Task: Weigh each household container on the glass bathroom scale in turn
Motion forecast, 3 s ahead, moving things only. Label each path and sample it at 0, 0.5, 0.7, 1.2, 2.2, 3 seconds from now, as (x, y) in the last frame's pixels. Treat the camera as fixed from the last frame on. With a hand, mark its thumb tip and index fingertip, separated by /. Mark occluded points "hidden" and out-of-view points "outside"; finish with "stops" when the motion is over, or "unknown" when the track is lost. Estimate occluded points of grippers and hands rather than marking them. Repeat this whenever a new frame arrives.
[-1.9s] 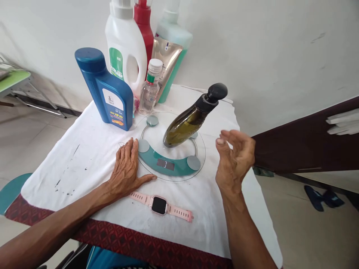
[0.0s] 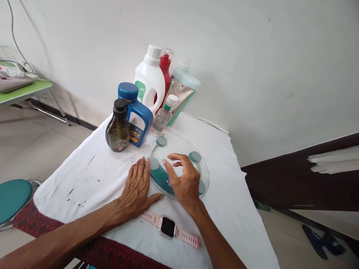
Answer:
small clear bottle with white cap: (163, 117) (163, 117) (166, 109) (203, 133) (196, 146) (196, 146)
left hand: (162, 193)/(151, 161) (162, 190)/(154, 158) (162, 190)/(154, 157) (164, 191)/(153, 158) (165, 189)/(148, 153) (165, 191)/(151, 153)
right hand: (166, 158)/(168, 156) (162, 112)/(173, 105) (159, 106)/(168, 105) (206, 120)/(211, 126) (240, 172)/(230, 172) (218, 164)/(232, 155)

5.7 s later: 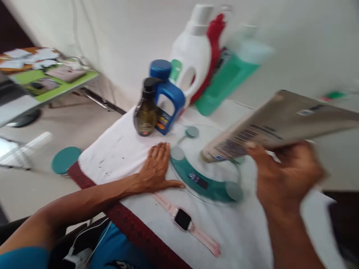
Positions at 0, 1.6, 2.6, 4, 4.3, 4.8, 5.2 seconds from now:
champagne squeeze tube: (264, 129) (257, 128) (308, 82) hidden hidden hidden hidden
translucent green detergent bottle: (230, 75) (230, 75) (230, 75) (324, 110) (309, 124) (326, 126) (326, 126)
left hand: (189, 188)/(172, 145) (185, 181)/(177, 143) (179, 169)/(175, 142) (186, 182)/(176, 141) stops
right hand: (249, 142)/(265, 143) (231, 139)/(238, 136) (296, 80)/(320, 80) (337, 108)/(355, 141) (318, 130)/(331, 160) outside/(331, 189) (320, 194)/(272, 196)

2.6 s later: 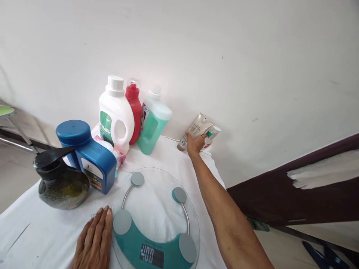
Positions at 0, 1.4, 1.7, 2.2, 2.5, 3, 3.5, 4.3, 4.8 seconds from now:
translucent green detergent bottle: (153, 125) (203, 176) (200, 191) (208, 197) (208, 197) (208, 197) (199, 196) (212, 150) (209, 149)
left hand: (123, 250)/(111, 214) outside/(111, 214) outside/(113, 211) outside/(114, 211) outside/(114, 211) outside/(114, 212) (127, 267)/(113, 218) outside/(114, 216) outside/(111, 218)
right hand: (189, 130)/(199, 129) (207, 184)/(225, 206) (205, 205)/(221, 227) (267, 235)/(231, 232) (229, 236)/(207, 243) (225, 232)/(208, 240) (210, 205)/(218, 227) (223, 144)/(227, 157) unknown

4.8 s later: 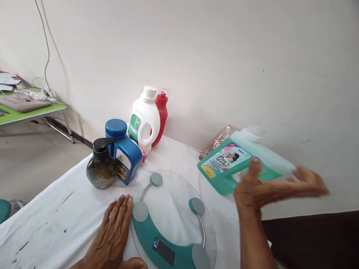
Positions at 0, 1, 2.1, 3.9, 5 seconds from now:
white detergent jug with green label: (144, 121) (157, 121) (214, 198) (237, 193) (261, 194)
left hand: (146, 267)/(134, 202) (140, 246)/(132, 201) (143, 253)/(131, 200) unknown

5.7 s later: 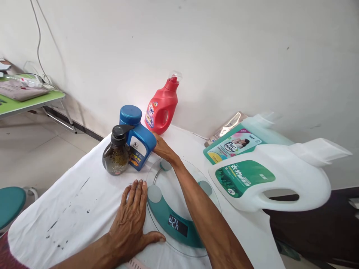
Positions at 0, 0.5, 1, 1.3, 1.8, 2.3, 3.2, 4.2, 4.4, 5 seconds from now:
pack of wet wipes: hidden hidden (171, 138) (188, 181) (190, 183) (190, 183) (187, 178) (198, 139) stops
red OMO detergent bottle: (162, 108) (162, 108) (162, 108) (162, 108) (162, 108) (162, 108) (162, 108) (162, 108) (162, 108) (195, 120)
right hand: (142, 145)/(141, 130) (142, 141)/(145, 125) (169, 145)/(179, 136) (188, 190)/(202, 179) (268, 237)/(246, 237) (254, 228)/(240, 237) (187, 187)/(202, 171) (168, 111)/(177, 109) (160, 107)/(166, 113) (192, 122)/(204, 134)

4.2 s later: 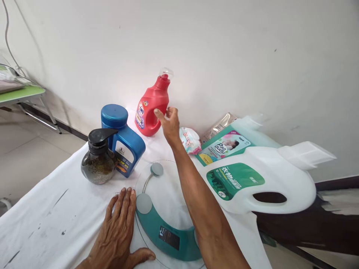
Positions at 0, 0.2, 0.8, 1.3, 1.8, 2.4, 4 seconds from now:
red OMO detergent bottle: (153, 108) (153, 109) (186, 122) (235, 192) (236, 192) (235, 185) (209, 131)
right hand: (158, 112)/(168, 110) (149, 107)/(156, 114) (184, 126)/(196, 138) (237, 220)/(257, 253) (276, 255)/(248, 237) (240, 239)/(229, 255) (238, 129)/(222, 142)

